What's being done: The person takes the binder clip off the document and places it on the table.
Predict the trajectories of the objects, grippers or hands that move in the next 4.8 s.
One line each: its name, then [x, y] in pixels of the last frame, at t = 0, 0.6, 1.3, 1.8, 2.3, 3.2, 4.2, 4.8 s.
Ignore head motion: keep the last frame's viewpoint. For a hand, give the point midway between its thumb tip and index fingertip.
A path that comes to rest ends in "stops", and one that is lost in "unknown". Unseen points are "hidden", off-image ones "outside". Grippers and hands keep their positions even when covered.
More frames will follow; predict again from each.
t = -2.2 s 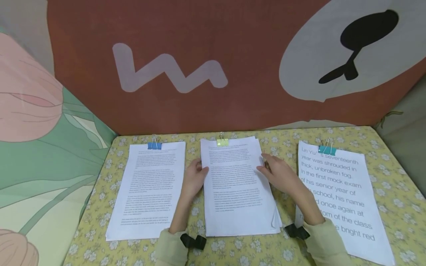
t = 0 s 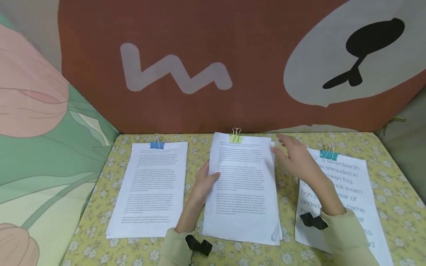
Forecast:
yellow binder clip: [236, 138] [238, 138] [244, 138] [246, 139] [248, 139] [257, 126] [270, 149] [272, 165]
right hand: [277, 142] [268, 122] [252, 130] [247, 132] [247, 134] [258, 120] [274, 142] [274, 156]

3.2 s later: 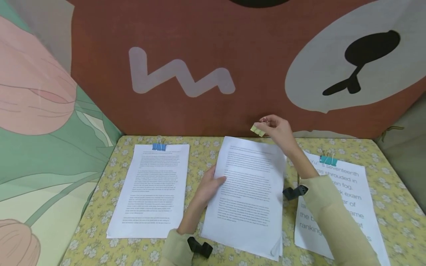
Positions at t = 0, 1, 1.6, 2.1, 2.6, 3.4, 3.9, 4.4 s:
yellow binder clip: [258, 130] [271, 153] [272, 168] [272, 173] [273, 173] [275, 177] stops
small-print document with curled corner: [246, 194] [241, 190] [240, 189] [238, 188] [237, 189] stops
left hand: [227, 169] [221, 167] [219, 166] [217, 166] [215, 167] stops
right hand: [259, 123] [275, 145] [275, 160] [273, 164] [275, 164] [276, 167] [274, 170] [274, 172]

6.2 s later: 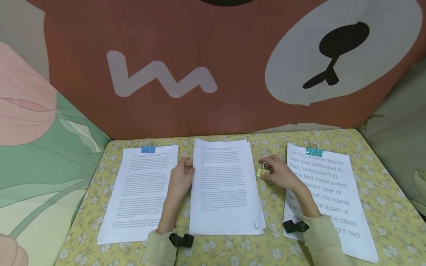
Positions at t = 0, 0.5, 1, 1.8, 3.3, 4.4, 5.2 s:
blue binder clip: [148, 149] [148, 149] [148, 149] [148, 149] [148, 129] [212, 125] [217, 128]
small-print document: [141, 193] [141, 193] [141, 193] [141, 193] [148, 179] [224, 175] [222, 180]
left hand: [193, 163] [171, 159] [136, 173] [119, 179] [113, 167] [196, 167] [195, 162]
right hand: [261, 168] [260, 154] [209, 156] [175, 175] [182, 171] [244, 150] [260, 142]

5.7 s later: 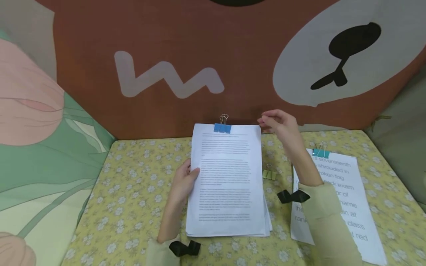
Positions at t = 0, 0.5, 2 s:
blue binder clip: [222, 128] [229, 130] [237, 126]
right hand: [264, 116] [239, 118] [240, 119]

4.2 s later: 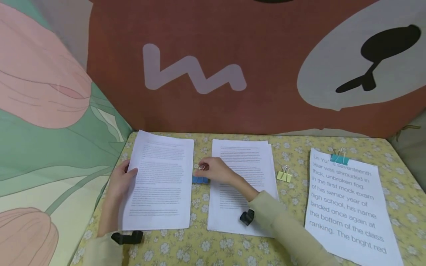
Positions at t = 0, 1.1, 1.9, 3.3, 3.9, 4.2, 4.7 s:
teal binder clip: [339, 159] [339, 159] [339, 159] [340, 155] [338, 135] [316, 131] [294, 133]
large-print document: [349, 208] [349, 208] [349, 208] [348, 205] [338, 188] [320, 188] [296, 189]
left hand: [136, 164] [168, 149] [298, 181] [317, 200] [304, 184] [292, 171] [272, 161]
right hand: [197, 172] [224, 156] [350, 162] [386, 188] [378, 170] [359, 163] [335, 164]

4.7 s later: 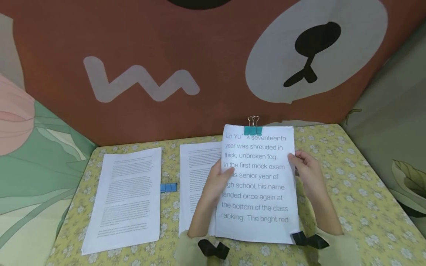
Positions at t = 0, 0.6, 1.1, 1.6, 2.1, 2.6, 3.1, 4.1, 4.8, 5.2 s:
teal binder clip: [253, 130] [250, 133] [252, 134] [254, 135] [261, 137] [264, 137] [258, 134] [290, 119] [320, 146] [322, 152]
large-print document: [258, 183] [254, 185] [250, 186] [250, 189] [252, 190] [255, 191] [249, 188] [255, 186] [276, 176] [291, 177]
left hand: [235, 160] [233, 160] [233, 161] [235, 161] [240, 161] [244, 164] [237, 164] [245, 176] [265, 168] [275, 168]
right hand: [291, 155] [287, 157] [294, 125] [253, 121] [261, 117] [267, 119] [260, 121] [295, 108] [328, 141] [329, 150]

